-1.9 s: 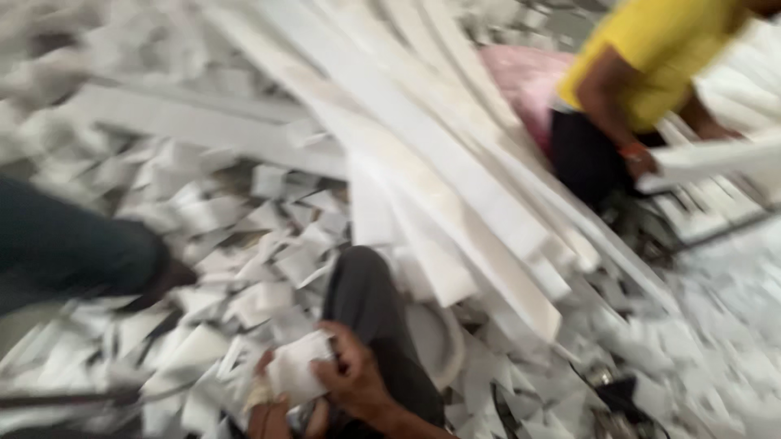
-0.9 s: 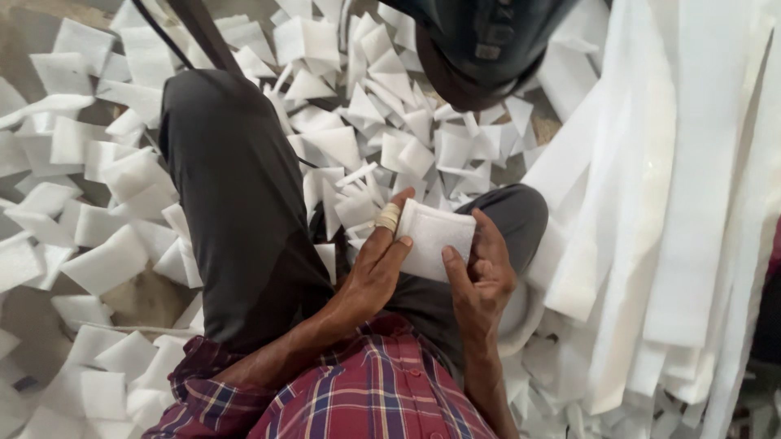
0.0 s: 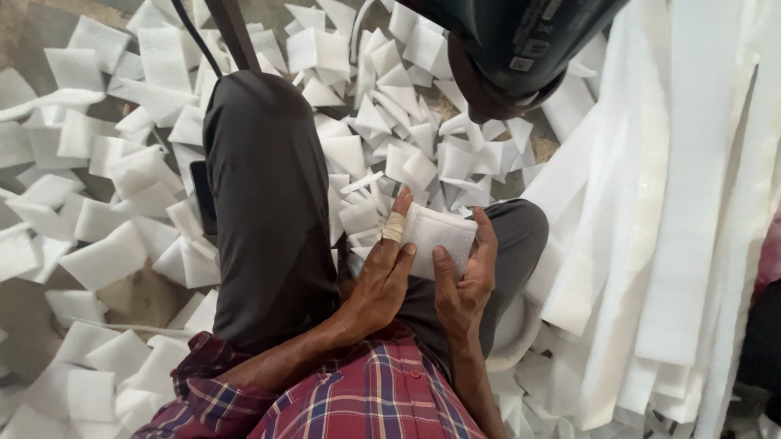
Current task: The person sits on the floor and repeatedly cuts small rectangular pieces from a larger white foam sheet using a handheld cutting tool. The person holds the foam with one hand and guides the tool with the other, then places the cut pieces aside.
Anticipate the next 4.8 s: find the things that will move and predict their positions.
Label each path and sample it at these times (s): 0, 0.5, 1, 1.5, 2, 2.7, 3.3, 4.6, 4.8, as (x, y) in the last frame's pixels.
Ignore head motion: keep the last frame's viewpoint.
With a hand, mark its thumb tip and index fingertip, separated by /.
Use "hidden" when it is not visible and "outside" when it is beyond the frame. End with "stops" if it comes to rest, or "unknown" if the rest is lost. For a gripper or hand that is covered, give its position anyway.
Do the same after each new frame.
white foam corner piece: (437, 241) (425, 253) (444, 245) (456, 222) (508, 145) (393, 259) (427, 262) (421, 266) (421, 268)
left hand: (411, 246)/(405, 193) (399, 253)/(398, 205) (415, 255)/(409, 199) (372, 199)/(420, 181) (409, 93)/(467, 85) (378, 262)/(366, 222) (418, 275)/(398, 219) (382, 266)/(392, 227) (388, 266)/(392, 232)
right hand: (439, 246)/(477, 211) (424, 261)/(461, 225) (444, 253)/(485, 215) (462, 230)/(493, 188) (519, 140)/(552, 89) (399, 267)/(421, 226) (424, 277)/(449, 235) (446, 283)/(477, 233) (438, 275)/(468, 236)

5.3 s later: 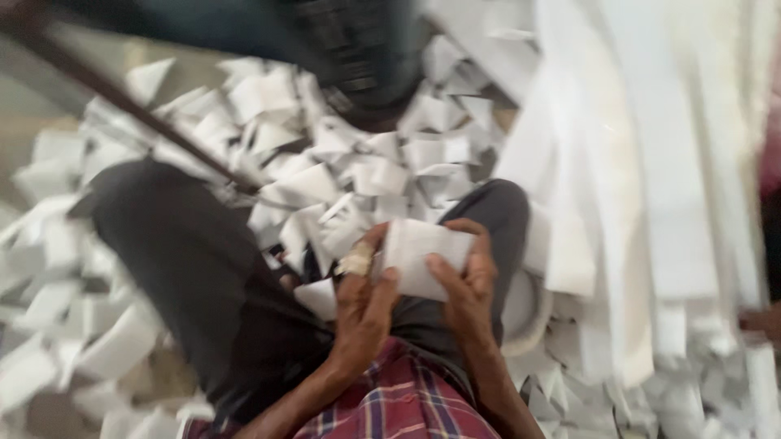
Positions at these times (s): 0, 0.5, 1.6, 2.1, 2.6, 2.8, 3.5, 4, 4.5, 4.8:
white foam corner piece: (427, 259) (428, 257) (427, 241) (445, 162) (429, 184) (416, 229) (374, 223) (389, 179) (400, 208) (411, 182)
left hand: (388, 272)/(385, 234) (395, 262)/(393, 222) (351, 249)/(389, 217) (353, 151)/(404, 143) (427, 212)/(415, 188) (412, 258)/(377, 199) (383, 254)/(331, 210) (392, 216)/(340, 173) (393, 241)/(356, 198) (395, 228)/(377, 187)
right hand: (429, 259)/(445, 227) (432, 254)/(443, 224) (428, 229)/(434, 202) (450, 142)/(452, 110) (428, 176)/(435, 156) (412, 217)/(418, 198) (396, 251)/(404, 210) (410, 207)/(420, 165) (419, 232)/(423, 202) (427, 215)/(421, 203)

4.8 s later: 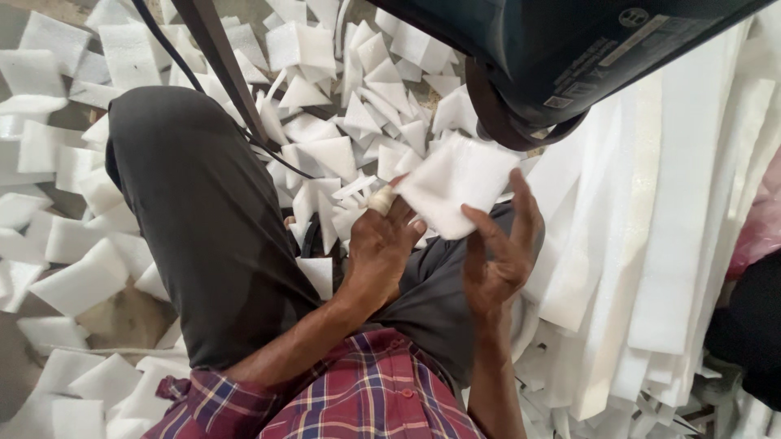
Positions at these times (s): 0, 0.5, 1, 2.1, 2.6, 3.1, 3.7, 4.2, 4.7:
white foam corner piece: (456, 183) (459, 183) (414, 270) hidden hidden hidden hidden hidden hidden
left hand: (425, 225)/(414, 177) (438, 231)/(414, 175) (379, 264)/(375, 236) (290, 240)/(300, 236) (316, 247)/(297, 240) (328, 269)/(317, 250) (325, 264)/(323, 260) (307, 251)/(300, 241) (311, 217)/(303, 203)
right hand: (467, 221)/(463, 208) (482, 223)/(475, 201) (426, 294)/(433, 278) (405, 158)/(399, 140) (384, 190)/(399, 163) (384, 217)/(383, 195) (513, 132)/(510, 103) (409, 215)/(390, 205) (430, 207)/(450, 176)

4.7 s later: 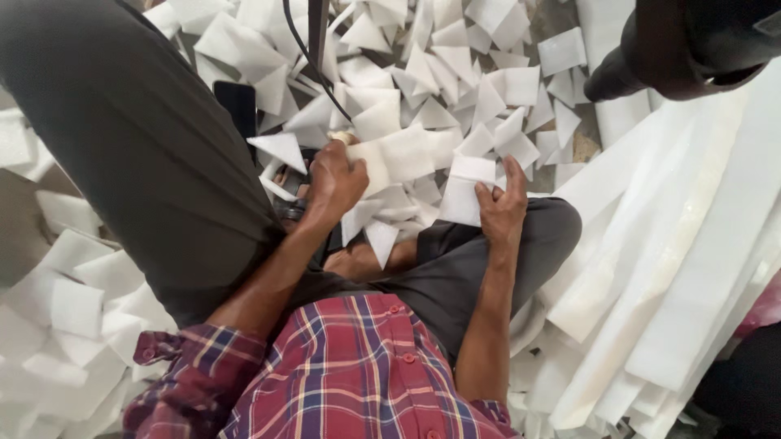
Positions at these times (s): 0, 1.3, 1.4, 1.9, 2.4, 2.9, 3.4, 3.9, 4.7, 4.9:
folded foam piece with yellowish face: (469, 190) (508, 169) (503, 174) (488, 186) (477, 198) (500, 206) (504, 222) (523, 229) (520, 224) (517, 223)
flat white foam square: hidden hidden hidden hidden (436, 187) (456, 195) (446, 200) (476, 182) (485, 208) (484, 208)
left hand: (361, 162)/(354, 146) (405, 225)/(407, 226) (404, 224)/(407, 223) (411, 174)/(417, 162) (435, 170)/(432, 171) (457, 172)/(464, 167) (446, 157)/(466, 177) (466, 192)/(455, 181) (485, 221)/(484, 197) (484, 220)/(486, 195)
right hand: (477, 184)/(506, 157) (526, 184)/(525, 169) (522, 184)/(521, 171) (499, 188)/(509, 172) (478, 208)/(495, 186) (493, 214)/(533, 194) (494, 233)/(537, 216) (511, 242)/(569, 225) (508, 239)/(562, 209) (501, 239)/(557, 207)

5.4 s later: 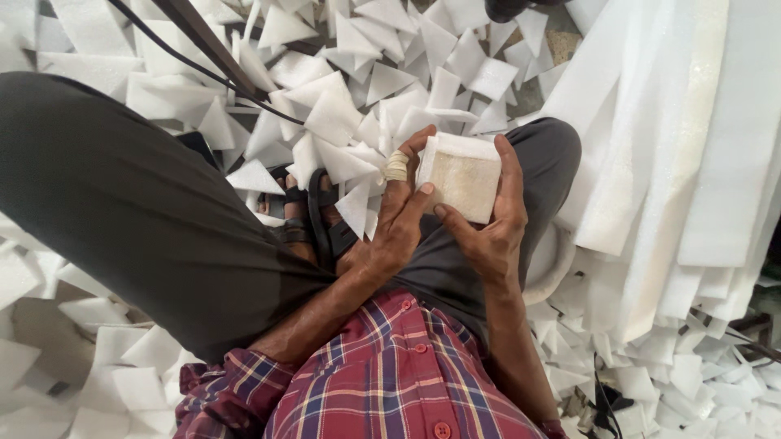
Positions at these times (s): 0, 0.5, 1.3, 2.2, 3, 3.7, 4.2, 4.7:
folded foam piece with yellowish face: (464, 179) (461, 178) (462, 182) (531, 94) (427, 162) (413, 212) (458, 218) (456, 212)
flat white foam square: (425, 168) (422, 167) (420, 179) (476, 83) (393, 161) (386, 206) (419, 213) (419, 197)
left hand: (430, 191)/(427, 135) (425, 204)/(419, 131) (373, 166)/(416, 135) (368, 65)/(468, 24) (362, 149)/(379, 119) (369, 197)/(377, 175) (381, 247)/(405, 156) (359, 196)/(341, 122)
right hand: (440, 207)/(501, 140) (434, 209)/(492, 134) (435, 208)/(488, 136) (488, 132)/(567, 36) (402, 187)/(447, 110) (391, 234)/(423, 178) (473, 259)/(478, 173) (472, 252)/(492, 183)

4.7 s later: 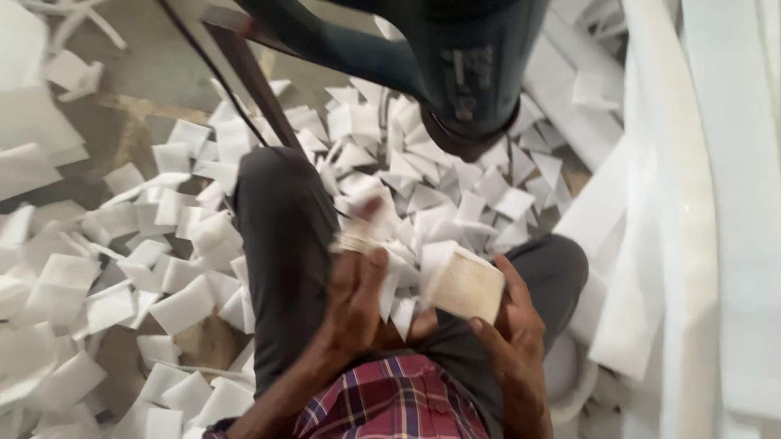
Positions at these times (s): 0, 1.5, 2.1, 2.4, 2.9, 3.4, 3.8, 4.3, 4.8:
folded foam piece with yellowish face: (464, 284) (483, 276) (454, 271) (459, 289) (458, 286) (459, 280) (465, 241) (479, 178) (434, 271)
flat white foam square: (433, 268) (453, 255) (412, 258) (424, 267) (427, 266) (432, 265) (435, 225) (445, 170) (407, 261)
right hand: (474, 319)/(498, 264) (472, 318)/(519, 267) (446, 329)/(466, 285) (464, 300)/(495, 254) (462, 284)/(481, 261) (469, 267)/(477, 248) (476, 223)/(480, 203) (483, 162)/(497, 144) (440, 255)/(446, 239)

